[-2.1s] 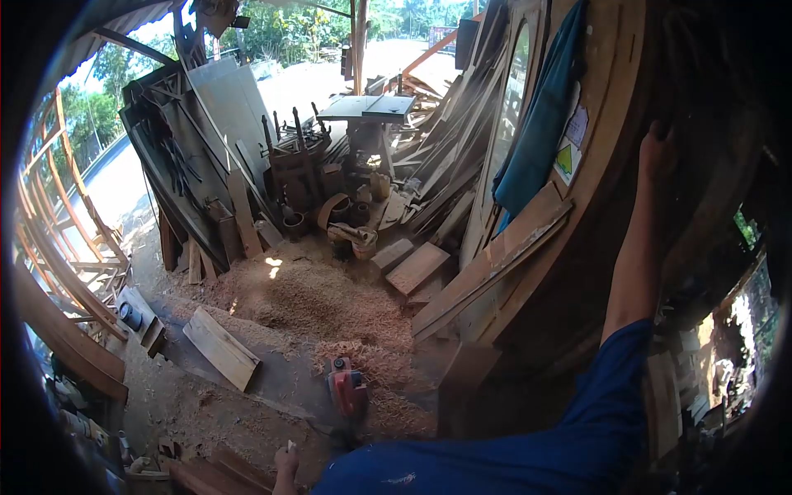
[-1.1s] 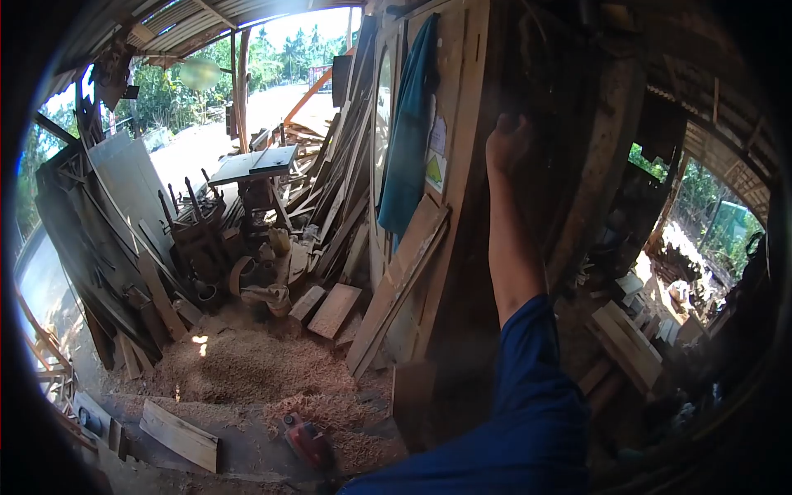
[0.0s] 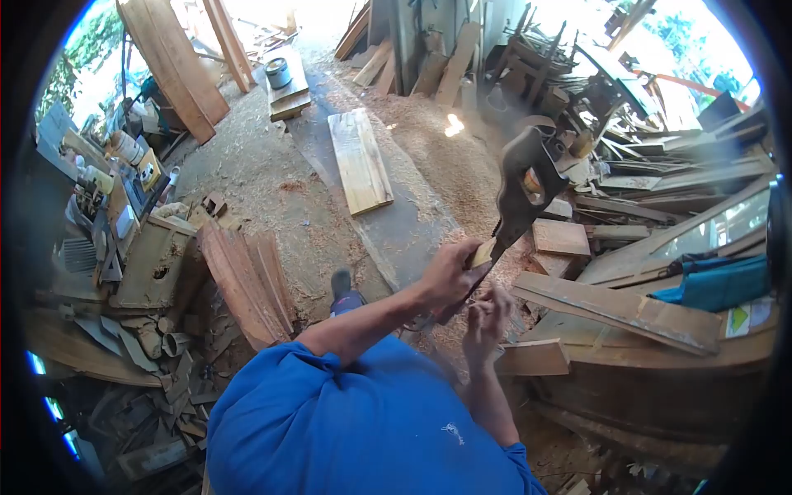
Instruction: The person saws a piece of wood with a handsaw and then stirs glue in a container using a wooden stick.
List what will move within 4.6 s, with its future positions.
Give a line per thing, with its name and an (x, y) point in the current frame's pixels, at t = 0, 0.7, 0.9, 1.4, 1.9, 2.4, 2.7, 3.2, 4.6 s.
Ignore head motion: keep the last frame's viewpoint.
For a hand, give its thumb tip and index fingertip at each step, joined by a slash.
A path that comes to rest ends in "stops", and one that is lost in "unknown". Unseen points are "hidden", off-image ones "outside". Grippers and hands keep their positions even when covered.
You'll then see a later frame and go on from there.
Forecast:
handsaw with dark handle: (511, 220) (413, 192) (418, 180) (384, 116) (373, 103) stops
flat wooden stick: (470, 262) (324, 129) (311, 135) (335, 122) (340, 116) stops
left hand: (485, 262)/(482, 248) (334, 127)/(334, 123) (341, 122)/(335, 112) (359, 111)/(356, 103) stops
right hand: (471, 302)/(499, 280) (410, 200)/(419, 196) (408, 201)/(419, 200) (387, 130)/(393, 121) (382, 122)/(384, 115) stops

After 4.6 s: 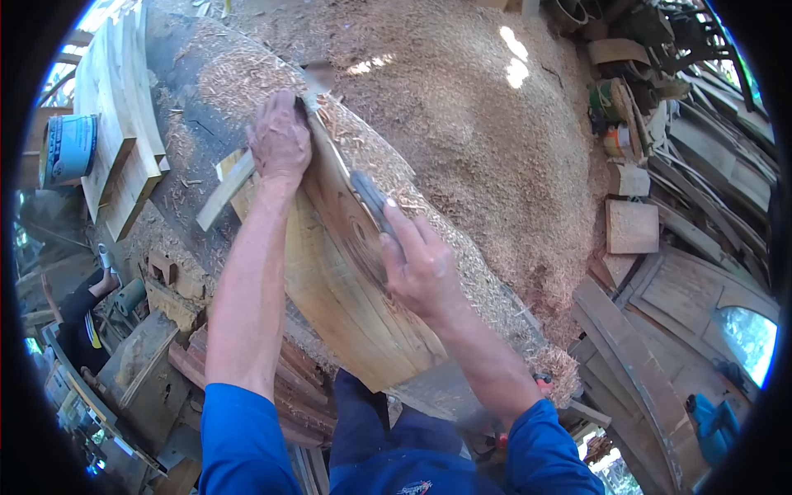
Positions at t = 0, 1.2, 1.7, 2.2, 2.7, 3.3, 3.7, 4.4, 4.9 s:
handsaw with dark handle: (351, 173) (349, 169) (375, 181) (364, 182) (409, 221) (476, 360) (472, 337) stops
flat wooden stick: (245, 166) (247, 165) (245, 164) (244, 166) (244, 169) (219, 313) outside outside hidden
left hand: (294, 110)/(294, 97) (293, 110)/(290, 93) (293, 112)/(290, 94) (293, 110)/(291, 96) (295, 98)/(289, 98) (164, 197)/(177, 202) outside outside unknown
right hand: (392, 241)/(397, 204) (394, 232)/(397, 195) (413, 238)/(414, 202) (400, 235)/(403, 198) (442, 279)/(447, 245) (491, 403)/(499, 387) outside outside/(158, 493) unknown

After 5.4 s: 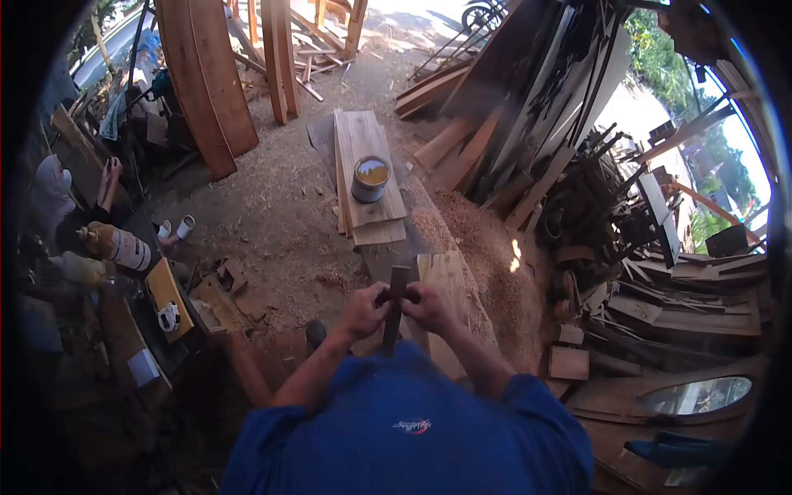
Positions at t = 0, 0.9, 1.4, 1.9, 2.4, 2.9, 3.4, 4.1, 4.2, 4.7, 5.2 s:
flat wooden stick: (395, 309) (379, 246) (424, 265) (448, 241) (486, 199) (444, 170) (441, 157) (398, 147) (401, 141) (395, 111) (393, 126)
thin wooden sliver: hidden (331, 273) (322, 260) (409, 262) (412, 248) (412, 248) (412, 248) hidden hidden hidden hidden
blue can of yellow glue: (370, 178) (370, 178) (370, 178) (370, 178) (370, 178) (370, 178) (370, 178) (379, 173) (375, 169) (354, 148) (334, 151)
left hand: (393, 297)/(391, 290) (303, 241)/(301, 240) (305, 217)/(308, 219) (419, 227)/(418, 210) (442, 212)/(442, 212) (391, 183)/(387, 188) (358, 191)/(344, 171) (381, 180)/(362, 144) (376, 175)/(357, 139) (356, 157)/(333, 110) (342, 162)/(314, 115)
right hand: (399, 299)/(402, 294) (402, 217)/(399, 220) (431, 234)/(432, 225) (453, 228)/(448, 217) (464, 201)/(456, 202) (450, 157)/(444, 160) (422, 147)/(420, 151) (377, 146)/(376, 143) (380, 139)/(378, 136) (360, 115)/(358, 110) (353, 121)/(349, 117)

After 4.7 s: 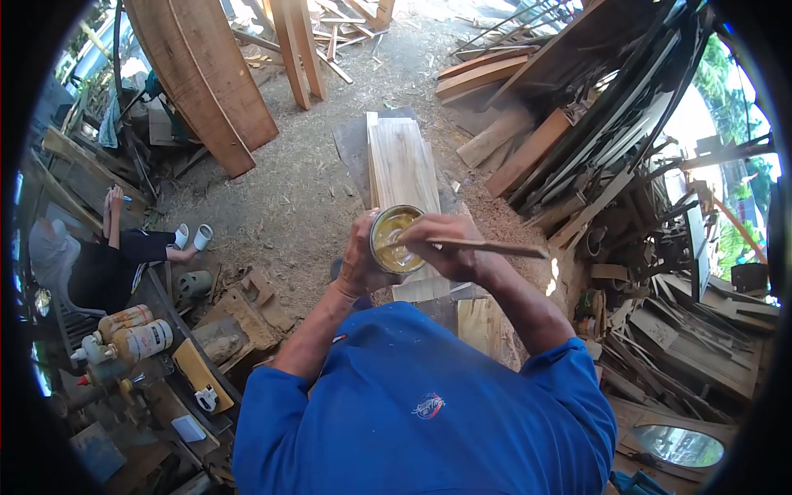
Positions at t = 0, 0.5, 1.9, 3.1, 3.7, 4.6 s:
flat wooden stick: (470, 245) (469, 304) (225, 309) (260, 294) (261, 252) (287, 254)
blue can of yellow glue: (400, 240) (375, 266) (229, 296) (236, 267) (264, 265) (265, 267)
left hand: (404, 264)/(371, 210) (388, 292)/(345, 253) (241, 320)/(173, 303) (258, 288)/(186, 265) (286, 283)/(223, 251) (292, 291)/(226, 251)
right hand: (415, 242)/(413, 234) (409, 289)/(403, 285) (203, 313)/(193, 309) (213, 286)/(206, 279) (238, 275)/(246, 264) (243, 280)/(247, 266)

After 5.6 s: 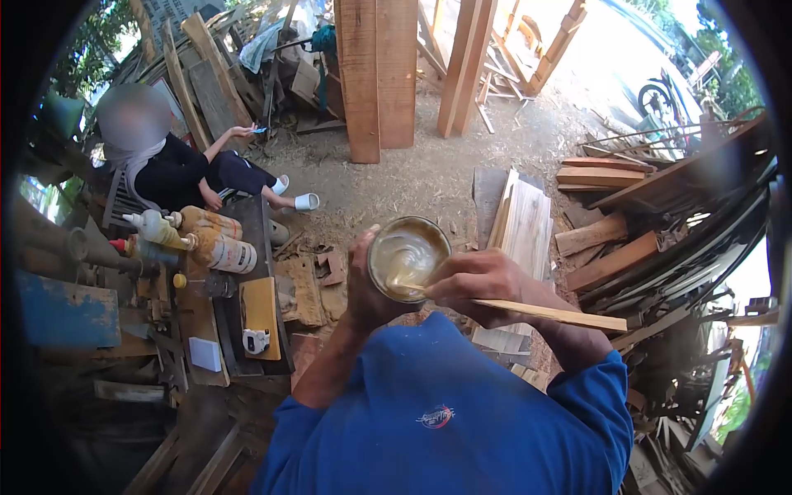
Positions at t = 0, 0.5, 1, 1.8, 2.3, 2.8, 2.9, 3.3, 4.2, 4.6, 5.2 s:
flat wooden stick: (514, 307) (519, 258) (511, 224) (476, 246) (499, 242) (509, 197) (489, 224) (507, 221) (559, 257) (524, 284) (498, 276)
blue can of yellow glue: (408, 260) (390, 248) (405, 258) (410, 275) (387, 247) (411, 255) (428, 267) (443, 265) (446, 256) (428, 261) (394, 248)
left hand: (428, 289)/(367, 231) (420, 281)/(358, 226) (425, 287)/(366, 233) (417, 299)/(360, 246) (416, 283)/(365, 226) (434, 286)/(391, 227) (437, 297)/(409, 232) (453, 300)/(429, 230) (453, 293)/(416, 224) (441, 294)/(396, 228) (420, 281)/(362, 227)
right hand: (445, 283)/(438, 271) (452, 264)/(448, 253) (447, 248)/(440, 239) (420, 259)/(410, 253) (430, 254)/(426, 248) (457, 242)/(453, 234) (455, 252)/(450, 242) (474, 251)/(480, 239) (482, 255)/(485, 249) (439, 288)/(434, 278) (436, 268)/(428, 260)

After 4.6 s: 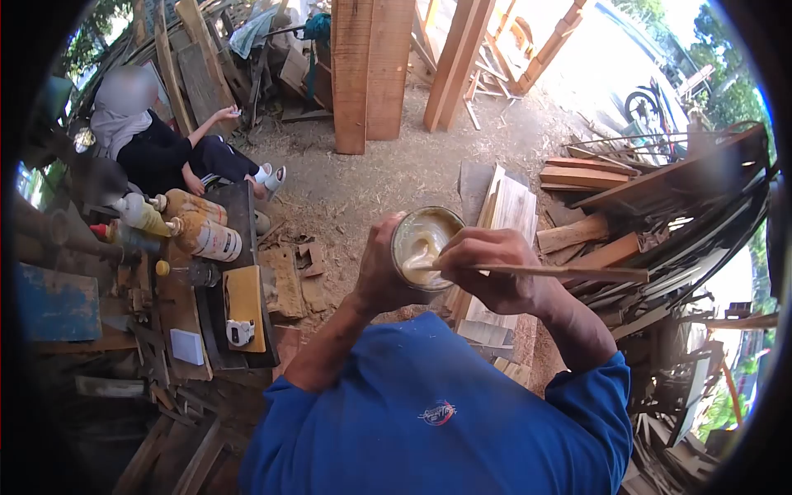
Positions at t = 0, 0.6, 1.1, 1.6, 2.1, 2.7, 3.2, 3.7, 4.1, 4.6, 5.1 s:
flat wooden stick: (532, 270) (507, 262) (511, 223) (515, 241) (544, 220) (541, 208) (513, 222) (526, 211) (531, 208) (507, 236) (518, 207)
blue can of yellow glue: (428, 249) (394, 234) (412, 242) (420, 241) (433, 232) (427, 228) (426, 238) (409, 222) (425, 238) (413, 246) (406, 241)
left hand: (438, 283)/(398, 214) (418, 269)/(363, 212) (425, 275)/(379, 213) (448, 276)/(401, 216) (450, 267)/(411, 205) (445, 265)/(406, 199) (443, 266)/(401, 206) (435, 257)/(383, 200) (435, 272)/(389, 208) (431, 275)/(382, 216) (428, 274)/(373, 217)
right hand: (447, 273)/(444, 263) (443, 254)/(436, 245) (454, 232)/(449, 220) (472, 248)/(467, 239) (500, 224)/(496, 216) (487, 217)/(485, 211) (467, 234)/(468, 223) (471, 229)/(469, 220) (458, 223)/(455, 215) (442, 244)/(442, 242) (450, 229)/(449, 222)

